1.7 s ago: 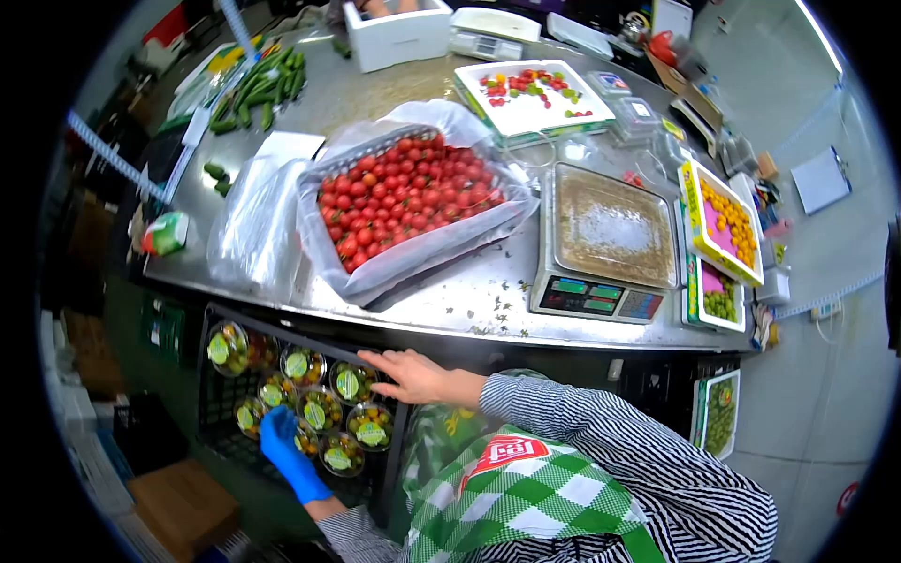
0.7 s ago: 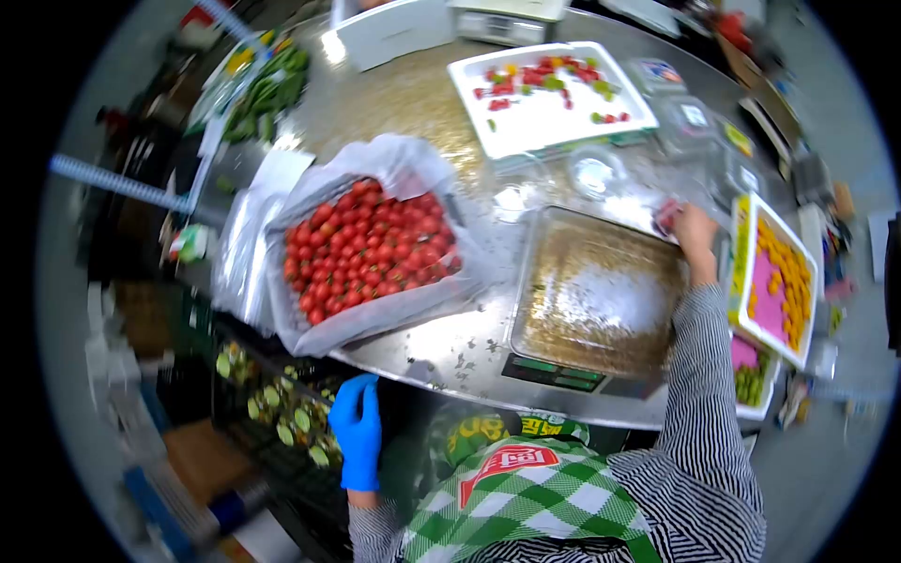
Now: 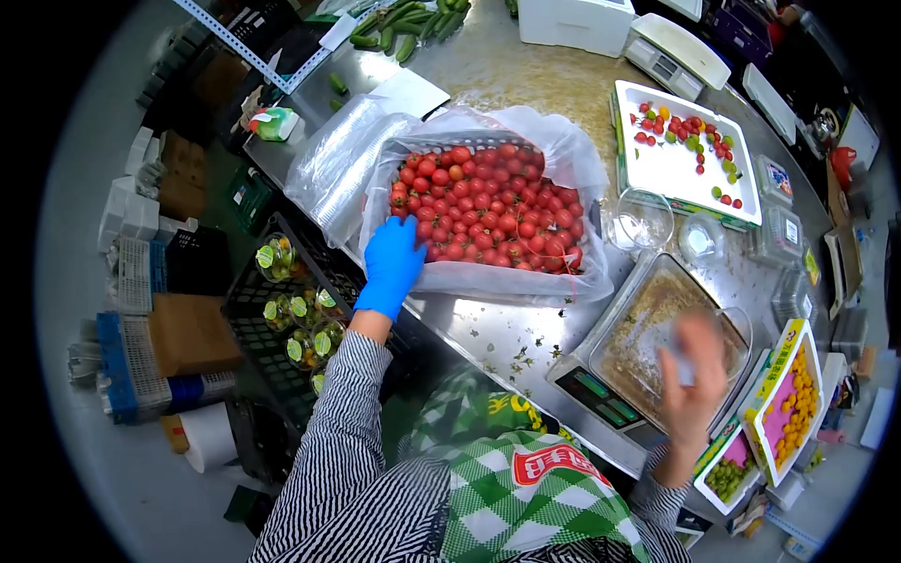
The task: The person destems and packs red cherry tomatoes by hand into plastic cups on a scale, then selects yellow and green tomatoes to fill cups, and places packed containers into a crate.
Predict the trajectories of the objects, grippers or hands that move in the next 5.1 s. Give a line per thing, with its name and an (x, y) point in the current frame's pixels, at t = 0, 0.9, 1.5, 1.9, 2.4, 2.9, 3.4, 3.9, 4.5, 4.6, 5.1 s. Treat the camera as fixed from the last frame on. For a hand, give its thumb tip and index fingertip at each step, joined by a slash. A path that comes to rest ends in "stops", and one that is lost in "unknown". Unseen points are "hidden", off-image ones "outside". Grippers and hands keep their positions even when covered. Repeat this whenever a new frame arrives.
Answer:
clear plastic cup with red tomatoes: (711, 342) (693, 334) stops
handful of red cherry tomatoes: hidden hidden (396, 223) (409, 230) (399, 230) (400, 234) (398, 243) (409, 236) stops
left hand: (422, 247)/(412, 218) (430, 246)/(423, 223) (383, 199)/(416, 204) (398, 198)/(421, 212) (390, 210)/(409, 210) (385, 225)/(406, 214) (384, 214)/(398, 217) (395, 207)/(417, 199) (394, 208)/(414, 210) stops
right hand: (661, 355)/(682, 327) (433, 203)/(440, 186) (440, 196)/(443, 191) (415, 214)/(412, 194) (429, 220)/(432, 235) (400, 243)/(412, 228) (422, 183)/(421, 164) (413, 186)/(419, 185) (402, 193)/(400, 169) (406, 196)/(403, 172) (409, 194)/(408, 180)

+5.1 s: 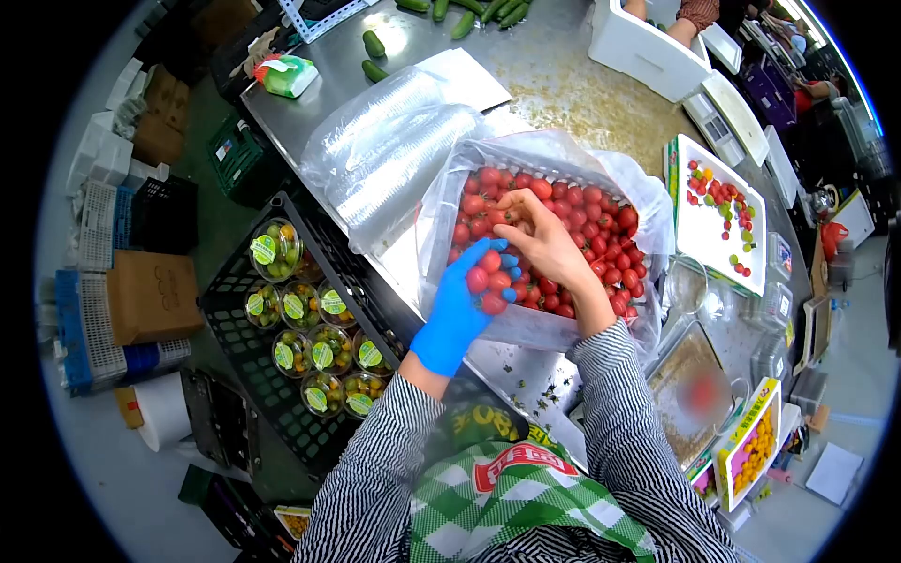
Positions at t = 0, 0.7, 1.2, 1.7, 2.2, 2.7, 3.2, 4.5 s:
handful of red cherry tomatoes: (490, 281) (494, 298) (471, 327) (485, 368) (481, 383) (476, 385) (470, 373) (709, 395)
left hand: (481, 242)/(499, 245) (505, 265)/(516, 255) (474, 280)/(501, 288) (490, 326)/(518, 346) (477, 344)/(504, 361) (465, 348)/(492, 364) (451, 335)/(486, 353) (765, 409)/(766, 402)
right hand: (500, 229)/(500, 209) (546, 271)/(541, 257) (529, 253)/(536, 240) (525, 274)/(527, 251) (493, 260)/(498, 245) (474, 263)/(478, 245) (539, 240)/(521, 232) (763, 443)/(764, 424)

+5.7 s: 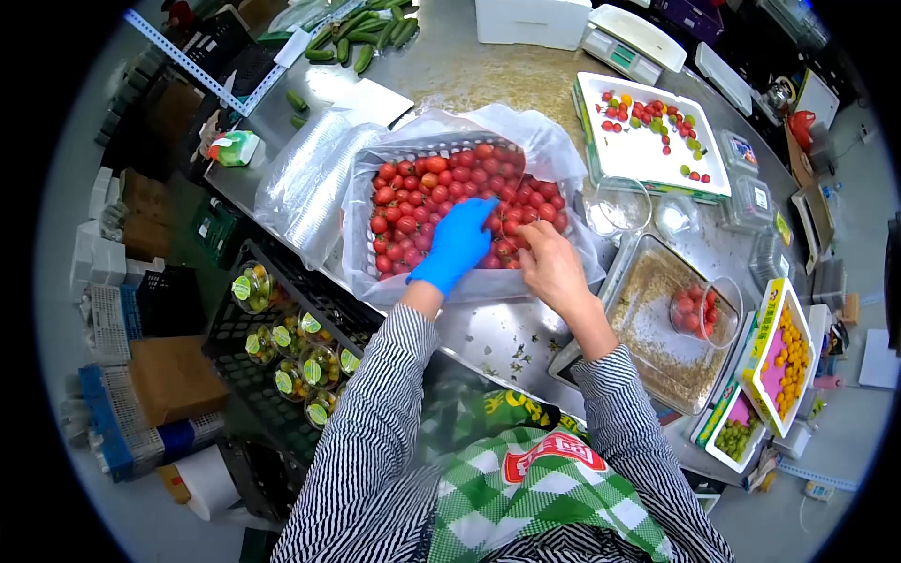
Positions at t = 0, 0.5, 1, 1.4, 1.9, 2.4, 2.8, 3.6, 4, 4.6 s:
red cherry tomato: hidden (505, 244) (506, 243) (514, 248) (646, 175) (656, 163) (664, 153) stops
left hand: (488, 230)/(494, 201) (471, 223)/(478, 207) (467, 210)/(471, 194) (476, 204)/(484, 196) (439, 193)/(443, 187) (463, 195)/(452, 163) (455, 193)/(438, 166) (401, 195)/(427, 192) (390, 193)/(423, 187) (395, 188)/(425, 175)
right hand: (524, 253)/(520, 231) (481, 237)/(486, 199) (482, 224)/(498, 172) (489, 221)/(494, 188) (613, 144)/(636, 140) (478, 183)/(477, 157) (490, 167)/(498, 149) (428, 205)/(434, 185) (448, 162)/(464, 161) (452, 183)/(447, 169)

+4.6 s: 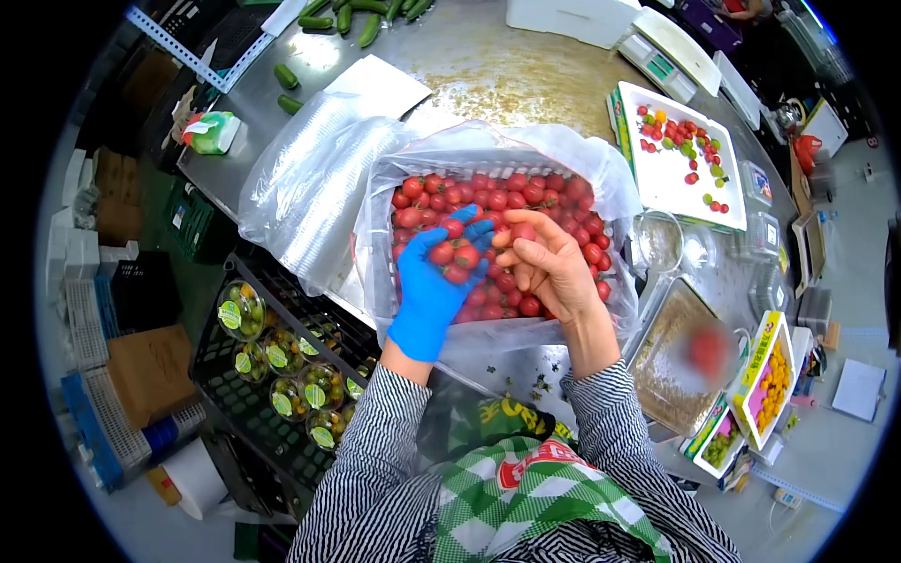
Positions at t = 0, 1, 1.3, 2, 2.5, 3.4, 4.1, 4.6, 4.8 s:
handful of red cherry tomatoes: (455, 258) (554, 329) (593, 348) (666, 368) (692, 368) (701, 372) (719, 350) stops
orange-red cherry tomato: hidden hidden hidden (706, 389) (730, 377) (745, 373) (733, 361) (736, 384) (725, 381)
left hand: (439, 229)/(473, 209) (587, 324)/(614, 318) (640, 349)/(659, 344) (719, 399)/(727, 375) (721, 376)/(732, 359) (746, 383)/(745, 365) (731, 363)/(729, 361) (726, 374)/(720, 377) (722, 386)/(717, 375)
right hand: (522, 240)/(509, 214) (685, 371)/(665, 337) (716, 389)/(701, 395) (718, 377)/(712, 362) (750, 375)/(749, 365) (758, 384)/(752, 364) (751, 373)/(750, 357) (735, 398)/(740, 370) (726, 400)/(737, 373)

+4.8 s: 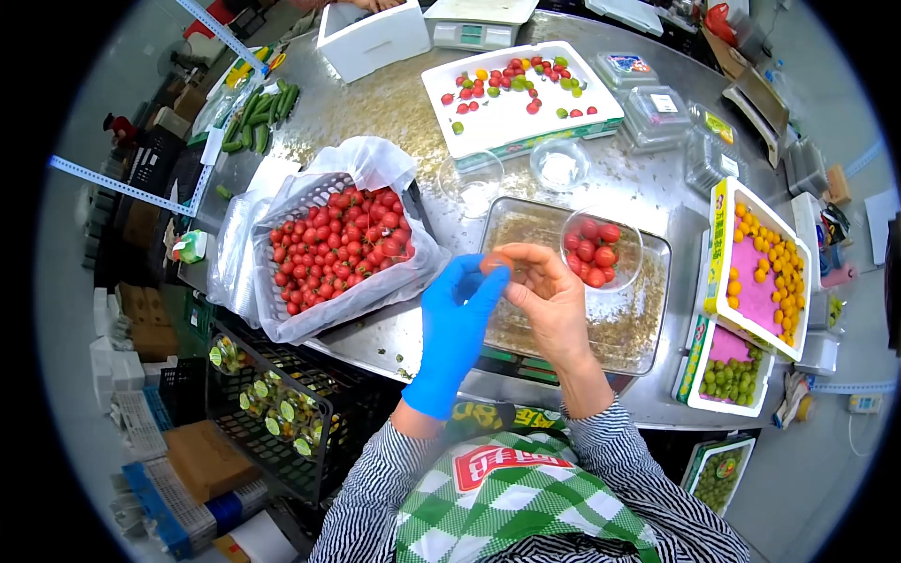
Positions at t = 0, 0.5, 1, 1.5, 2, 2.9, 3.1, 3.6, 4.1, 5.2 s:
orange-red cherry tomato: (496, 265) (425, 265) (359, 248) (324, 254) hidden hidden (324, 251) (329, 236) (402, 115) hidden
handful of red cherry tomatoes: hidden hidden hidden hidden hidden hidden hidden (318, 257) (319, 257) (279, 266)
left hand: (495, 273)/(497, 264) (400, 270)/(426, 270) (298, 282)/(310, 276) (321, 288)/(319, 282) (324, 286)/(317, 273) (326, 269)/(316, 260) (323, 267)/(312, 255) (323, 264)/(314, 251) (323, 263)/(315, 252) (282, 264)/(283, 260)
right hand: (503, 287)/(505, 247) (431, 282)/(433, 247) (374, 240)/(360, 250) (340, 245)/(340, 249) (359, 264)/(359, 250) (341, 266)/(331, 254) (327, 261)/(330, 247) (336, 228)/(332, 236) (387, 139)/(422, 114) (335, 281)/(336, 276)

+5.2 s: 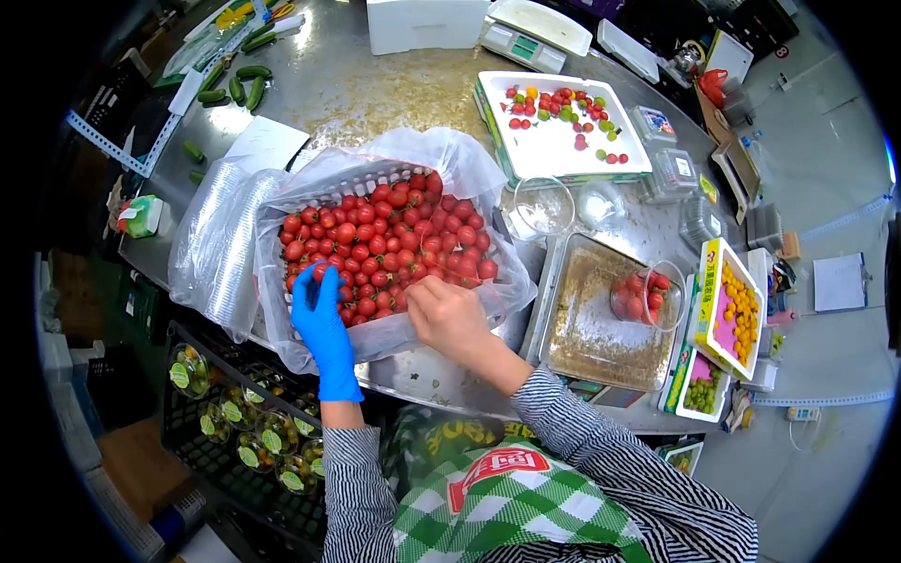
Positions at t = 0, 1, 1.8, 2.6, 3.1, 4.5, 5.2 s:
handful of red cherry tomatoes: (321, 273) (333, 270) hidden (455, 286) (442, 271) (472, 321) (500, 304)
left hand: (331, 272)/(324, 265) (345, 272)/(337, 262) (347, 272)/(335, 259) (416, 265)/(440, 257) (434, 257)/(463, 240) (447, 303)/(492, 256) (423, 282)/(466, 255)
right hand: (414, 303)/(415, 298) (405, 275)/(404, 256) (416, 268)/(420, 254) (502, 278)/(484, 270) (535, 337)/(551, 298) (655, 286)/(659, 278) (549, 279)/(517, 269)

